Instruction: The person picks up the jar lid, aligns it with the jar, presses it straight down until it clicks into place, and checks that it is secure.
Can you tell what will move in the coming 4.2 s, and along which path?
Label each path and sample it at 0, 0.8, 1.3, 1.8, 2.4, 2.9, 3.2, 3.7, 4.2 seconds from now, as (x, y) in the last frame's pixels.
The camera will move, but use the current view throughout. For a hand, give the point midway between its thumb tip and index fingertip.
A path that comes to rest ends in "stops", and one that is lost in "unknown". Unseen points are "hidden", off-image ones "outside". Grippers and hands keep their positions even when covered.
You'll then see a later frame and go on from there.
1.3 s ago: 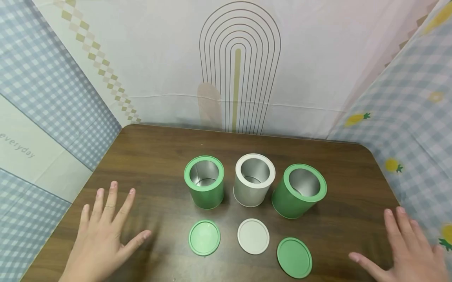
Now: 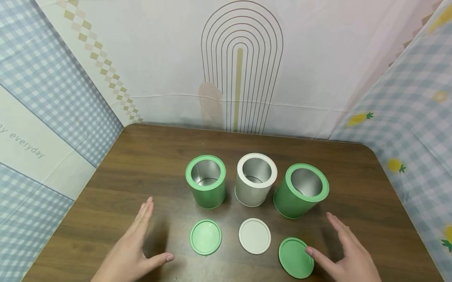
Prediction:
left hand: (165, 228) (181, 237) (188, 242) (194, 246) (194, 241) (196, 240) (198, 237) (201, 235) (202, 235)
right hand: (317, 229) (287, 232) (268, 239) (261, 240) (251, 241) (238, 242) (231, 243) (221, 243) (220, 240)

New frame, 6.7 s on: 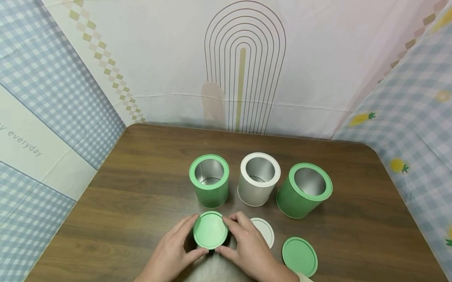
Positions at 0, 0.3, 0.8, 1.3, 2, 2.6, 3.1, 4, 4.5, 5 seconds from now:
green round jar lid: (210, 230) (210, 229) (210, 227) (209, 226) (208, 225) (207, 221) (207, 220) (208, 212) (209, 210) (208, 206)
left hand: (206, 233) (205, 231) (205, 230) (204, 229) (203, 228) (203, 224) (203, 222) (202, 214) (202, 211) (201, 207)
right hand: (220, 232) (220, 231) (220, 230) (219, 230) (219, 230) (219, 227) (219, 225) (221, 219) (220, 216) (220, 212)

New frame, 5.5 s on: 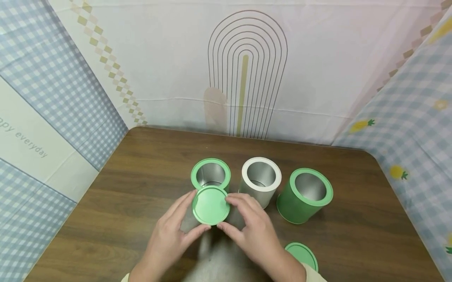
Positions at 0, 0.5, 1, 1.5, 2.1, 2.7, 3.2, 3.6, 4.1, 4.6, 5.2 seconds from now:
green round jar lid: (211, 205) (211, 202) (210, 197) (210, 194) (209, 192) (209, 187) (211, 182) (210, 179) (211, 177) stops
left hand: (205, 207) (205, 203) (204, 198) (203, 196) (201, 194) (201, 190) (204, 186) (205, 182) (206, 178) (206, 175) (206, 174)
right hand: (222, 212) (222, 209) (221, 204) (221, 201) (220, 198) (221, 194) (221, 190) (222, 186) (222, 183) (222, 179) (221, 178)

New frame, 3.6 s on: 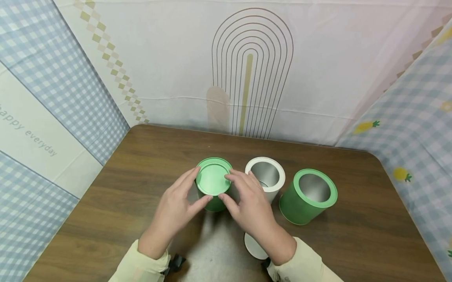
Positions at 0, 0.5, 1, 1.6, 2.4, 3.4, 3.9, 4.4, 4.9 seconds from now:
left hand: (208, 182) (208, 178) (208, 174) (209, 174) (210, 176) (215, 178) (232, 196) (244, 215) (247, 218)
right hand: (224, 186) (225, 183) (225, 179) (224, 178) (222, 176) (233, 178) (242, 183) (250, 200) (252, 211)

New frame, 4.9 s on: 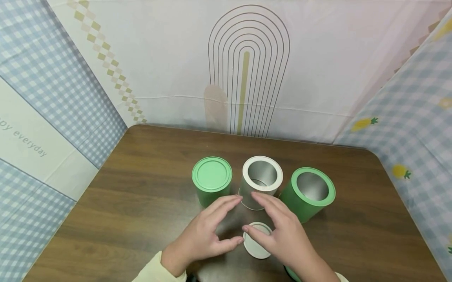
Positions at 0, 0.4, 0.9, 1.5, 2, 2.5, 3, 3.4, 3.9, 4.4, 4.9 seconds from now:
left hand: (244, 217) (245, 219) (247, 223) (251, 231) stops
right hand: (249, 210) (251, 218) (253, 225) (256, 229) (258, 233) (263, 238) stops

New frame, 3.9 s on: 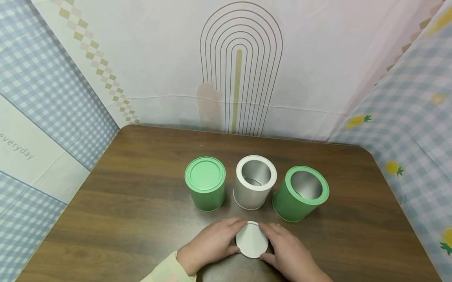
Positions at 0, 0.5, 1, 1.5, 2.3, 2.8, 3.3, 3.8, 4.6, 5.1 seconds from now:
white round jar lid: (252, 240) (252, 239) (252, 240) (252, 240) (253, 231) (253, 230) (252, 226) (253, 221) (256, 207) (257, 200)
right hand: (260, 239) (260, 238) (261, 239) (261, 238) (263, 233) (263, 231) (265, 227) (264, 224) (265, 215) (269, 209)

